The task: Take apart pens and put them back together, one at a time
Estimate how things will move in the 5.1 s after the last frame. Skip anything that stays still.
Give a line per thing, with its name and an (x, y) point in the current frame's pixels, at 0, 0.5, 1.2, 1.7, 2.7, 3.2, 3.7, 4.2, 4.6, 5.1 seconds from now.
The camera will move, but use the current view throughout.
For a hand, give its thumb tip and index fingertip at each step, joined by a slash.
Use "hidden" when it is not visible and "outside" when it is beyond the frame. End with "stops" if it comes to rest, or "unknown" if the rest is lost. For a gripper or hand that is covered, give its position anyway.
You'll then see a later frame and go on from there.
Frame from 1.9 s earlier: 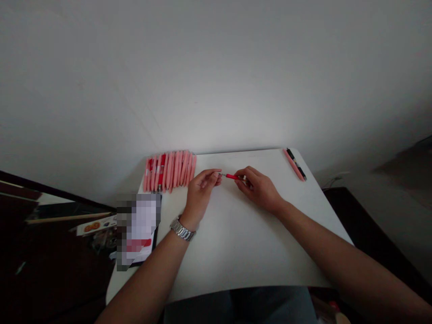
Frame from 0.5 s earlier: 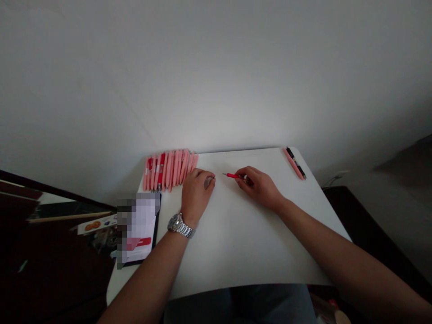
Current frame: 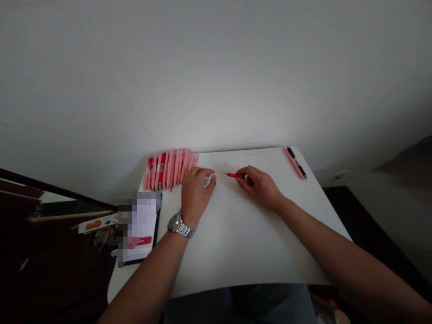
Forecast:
red rubber pen grip: (232, 176) (231, 178) (232, 177) (233, 174) (232, 175) (232, 175) (231, 180) (229, 180) (225, 177) (214, 171)
left hand: (214, 177)/(216, 173) (222, 178)/(223, 174) (218, 175)/(219, 174) (209, 172)/(208, 171) (211, 178)/(211, 179) (210, 173)/(211, 172) (228, 184)/(229, 176) (227, 181)/(227, 178) (224, 178)/(224, 174) (215, 171)/(213, 168)

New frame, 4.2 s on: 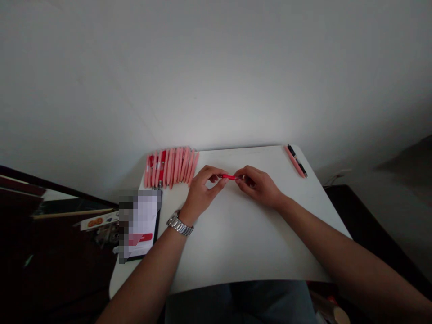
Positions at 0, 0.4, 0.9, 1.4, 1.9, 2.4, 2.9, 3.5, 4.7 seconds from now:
red rubber pen grip: (229, 177) (226, 174) (214, 169) (207, 169) (210, 171) stops
red ink refill: hidden hidden (232, 173) (232, 172) (233, 173) (233, 173) (233, 173) (234, 173) (222, 169)
left hand: (227, 179)/(228, 175) (224, 176)/(225, 171) (215, 169)/(214, 165) (208, 172)/(209, 159) (210, 174)/(211, 173) (211, 176)/(213, 175) (211, 174)/(211, 173) (224, 175)/(221, 171) (208, 165)/(206, 165)

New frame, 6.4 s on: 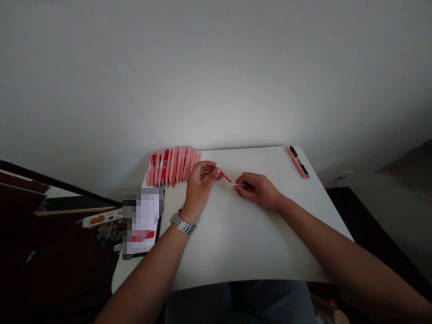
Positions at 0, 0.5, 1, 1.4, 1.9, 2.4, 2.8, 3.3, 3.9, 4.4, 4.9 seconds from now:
clear pen barrel: (238, 184) (238, 181) (239, 176) (239, 175) (239, 173) (238, 172) (236, 172) (234, 173) (231, 174) (231, 171) (230, 168)
red ink refill: (225, 177) (225, 172) (214, 164) (208, 166) (210, 167) (211, 169) (213, 168) hidden hidden hidden hidden
left hand: (221, 171)/(216, 166) (229, 177)/(229, 175) (215, 170)/(216, 167) (210, 171)/(212, 165) (209, 173)/(212, 169) (210, 174)/(213, 172) (211, 172)/(214, 171) (227, 180)/(230, 174) (222, 176)/(225, 172) (221, 174)/(223, 170) (218, 172)/(222, 167)
right hand: (236, 189)/(237, 189) (236, 186)/(238, 187) (239, 180)/(240, 181) (238, 180)/(241, 182) (240, 179)/(241, 179) (242, 177)/(237, 173) (243, 177)/(236, 171) (239, 181)/(238, 177) (240, 177)/(241, 172) (242, 173)/(247, 171) (246, 168)/(247, 167)

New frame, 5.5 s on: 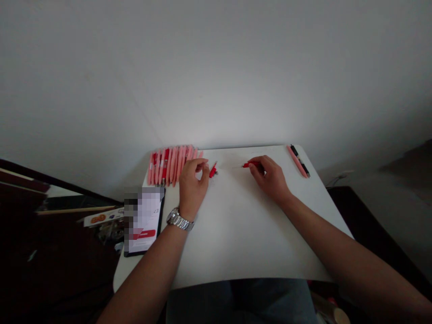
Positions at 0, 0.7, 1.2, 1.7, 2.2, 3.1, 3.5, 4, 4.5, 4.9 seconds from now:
clear pen barrel: (236, 167) (236, 164) (235, 165) (238, 163) (241, 165) (228, 169) (232, 174) (233, 176) (232, 175) (233, 172)
red pen top with clip: (249, 165) (251, 163) (251, 163) (254, 161) (254, 161) (242, 173) (237, 181) (237, 181) (245, 180) (239, 175)
thin white pen tube: hidden hidden hidden hidden hidden (226, 168) (230, 173) (232, 175) (230, 175) (231, 171)
left hand: (208, 166)/(208, 162) (209, 166)/(210, 163) (210, 167)/(211, 164) (211, 168)/(212, 165) (214, 169)/(215, 167) (217, 165)/(221, 164) (223, 171)/(228, 163) stops
right hand: (251, 166)/(249, 165) (252, 164)/(250, 163) (252, 166)/(248, 163) (253, 163)/(252, 161) (254, 161)/(253, 160) (242, 175)/(240, 174) (241, 177)/(235, 186) (240, 180)/(235, 186) (237, 183)/(235, 178) (242, 176)/(236, 177)

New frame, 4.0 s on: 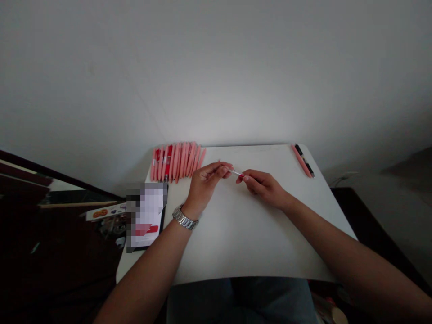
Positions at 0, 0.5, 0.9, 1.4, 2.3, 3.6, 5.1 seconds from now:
red pen top with clip: (241, 179) (249, 179) (243, 173) (250, 177) hidden hidden hidden
thin white pen tube: (236, 173) (234, 172) (235, 169) (235, 170) (234, 170) (228, 169) (213, 168)
left hand: (227, 168)/(230, 165) (226, 167)/(228, 165) (228, 169)/(230, 163) (228, 168)/(230, 166) (228, 168)/(228, 166) (234, 174)/(229, 162) (216, 168)/(218, 164)
right hand: (244, 179)/(238, 184) (241, 181)/(238, 176) (246, 174)/(239, 175) (242, 178)/(242, 172) (244, 175)/(237, 172) (238, 184)/(237, 168) (237, 184)/(233, 171)

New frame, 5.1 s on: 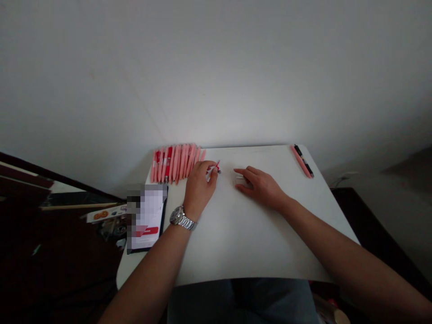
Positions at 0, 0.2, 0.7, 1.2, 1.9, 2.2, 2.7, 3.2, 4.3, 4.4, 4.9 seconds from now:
clear pen barrel: (240, 177) (240, 177) (240, 176) (240, 175) (237, 175) (234, 176) (231, 172) (229, 170) (226, 173) (226, 173) (226, 177)
red pen top with clip: hidden hidden hidden hidden (249, 177) (247, 177) (246, 170) (246, 168) (246, 169) (247, 168) (249, 166)
left hand: (217, 170)/(219, 165) (217, 170)/(220, 166) (235, 189)/(237, 173) (228, 181)/(231, 170) (232, 178)/(234, 170) (234, 179)/(235, 175) (227, 174)/(228, 171) (224, 172)/(225, 168) (215, 173)/(223, 167) stops
right hand: (238, 185)/(233, 172) (237, 186)/(235, 178) (243, 178)/(243, 178) (243, 178)/(243, 178) (243, 179)/(241, 175) (241, 180)/(238, 176) (244, 173)/(244, 168) (247, 171)/(243, 167) (248, 171)/(245, 166) (249, 170)/(246, 165) (251, 169)/(248, 164)

